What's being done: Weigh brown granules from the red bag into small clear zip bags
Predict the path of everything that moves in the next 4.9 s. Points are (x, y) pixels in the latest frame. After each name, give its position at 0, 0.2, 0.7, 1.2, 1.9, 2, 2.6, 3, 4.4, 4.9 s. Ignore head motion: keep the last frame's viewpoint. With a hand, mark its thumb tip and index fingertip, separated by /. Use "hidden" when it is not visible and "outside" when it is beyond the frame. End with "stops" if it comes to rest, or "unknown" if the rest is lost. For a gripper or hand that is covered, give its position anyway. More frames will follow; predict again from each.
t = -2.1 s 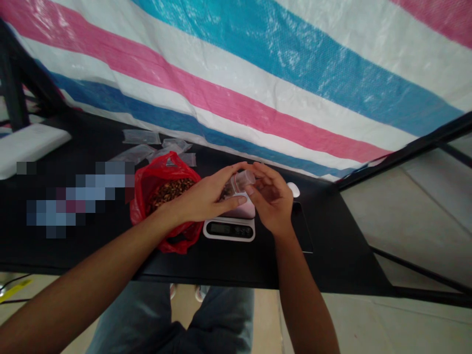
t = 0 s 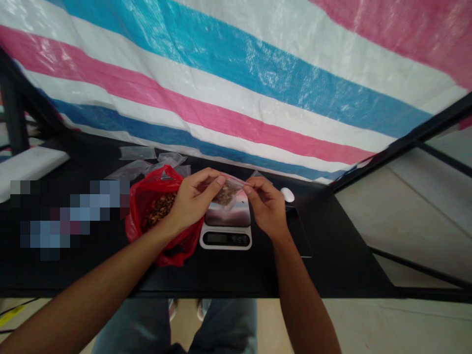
small clear zip bag of brown granules: (228, 194) (229, 193) (231, 197) (232, 200) (233, 199) (233, 199) (229, 198) (231, 204) (241, 172) (241, 172)
left hand: (228, 177)/(229, 182) (227, 178)/(226, 181) (233, 186)/(230, 189) (234, 187)/(234, 191) (236, 190)/(239, 192) (235, 190)/(238, 191) (237, 193)/(235, 195) (236, 194)/(238, 195) (155, 174)/(145, 150) (172, 217)/(185, 204)
right hand: (245, 186)/(244, 190) (244, 187)/(243, 190) (244, 190)/(243, 193) (242, 190)/(240, 194) (244, 191)/(242, 193) (245, 190)/(244, 192) (239, 195)/(238, 197) (240, 193)/(240, 195) (250, 183)/(246, 180) (247, 185)/(242, 184)

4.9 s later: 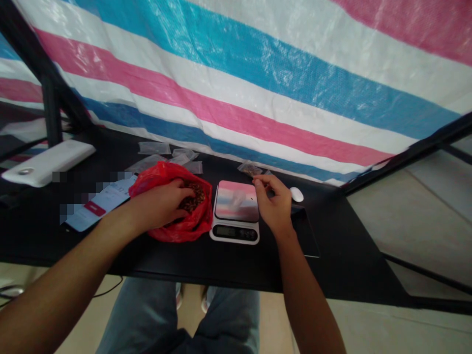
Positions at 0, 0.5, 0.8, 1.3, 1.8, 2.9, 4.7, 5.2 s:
left hand: (185, 209)/(196, 198) (186, 201)/(190, 205) (186, 202)/(191, 204) (204, 191)/(208, 194) (238, 191)/(241, 198) (246, 195)/(250, 198) (189, 210)/(201, 200) (194, 201)/(199, 204)
right hand: (257, 182)/(252, 181) (254, 183)/(249, 184) (254, 184)/(248, 185) (255, 184)/(249, 185) (258, 183)/(252, 183) (260, 183)/(253, 183) (247, 189)/(241, 192) (246, 190)/(242, 194)

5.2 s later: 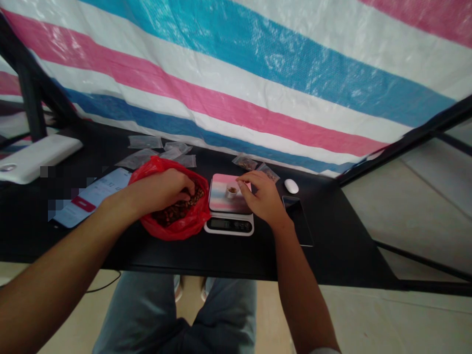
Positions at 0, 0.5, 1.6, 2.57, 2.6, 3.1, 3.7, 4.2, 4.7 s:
left hand: (187, 194)/(193, 197) (223, 183)/(228, 188) (232, 188)/(242, 191) (233, 183)/(243, 187) (232, 182)/(243, 186) (202, 178)/(205, 181) (203, 178)/(203, 179) (226, 176)/(228, 180) (179, 211)/(191, 199)
right hand: (239, 181)/(235, 186) (242, 180)/(238, 183) (246, 180)/(239, 183) (245, 180)/(239, 182) (244, 181)/(239, 182) (239, 186)/(231, 184) (245, 180)/(243, 179) (245, 179)/(240, 179) (241, 181)/(237, 183)

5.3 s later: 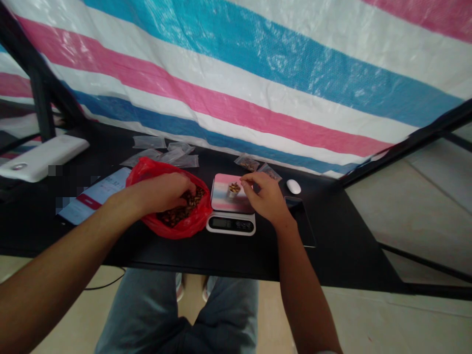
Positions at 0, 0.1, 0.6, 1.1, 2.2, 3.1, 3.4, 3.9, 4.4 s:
left hand: (184, 198)/(194, 199) (186, 196)/(190, 201) (205, 184)/(212, 188) (234, 185)/(241, 191) (205, 187)/(212, 193) (181, 207)/(195, 200) (184, 202)/(189, 203) (186, 194)/(191, 197) (227, 180)/(231, 185)

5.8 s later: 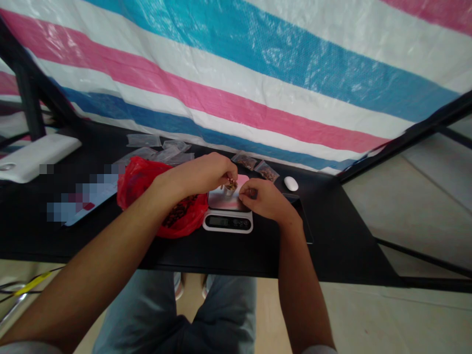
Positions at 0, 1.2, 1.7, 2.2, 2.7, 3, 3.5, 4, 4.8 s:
left hand: (227, 179)/(234, 185) (228, 178)/(236, 177) (225, 178)/(236, 177) (208, 168)/(215, 168) (202, 177)/(209, 175) (215, 178)/(218, 177) (218, 183)/(220, 183) (223, 179)/(224, 181) (224, 178)/(226, 181)
right hand: (246, 198)/(240, 200) (233, 182)/(230, 184) (238, 179)/(235, 182) stops

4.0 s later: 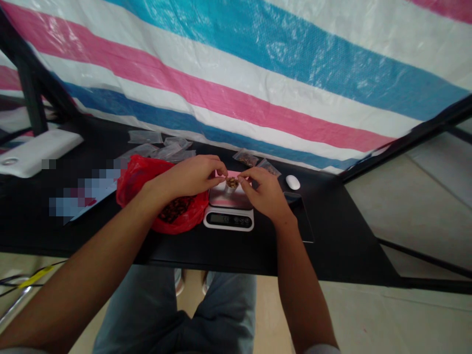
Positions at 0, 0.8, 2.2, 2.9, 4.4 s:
left hand: (224, 177)/(226, 179) (226, 176)/(228, 178) (197, 179)/(201, 179) (188, 179)/(193, 182) (219, 163)/(227, 162)

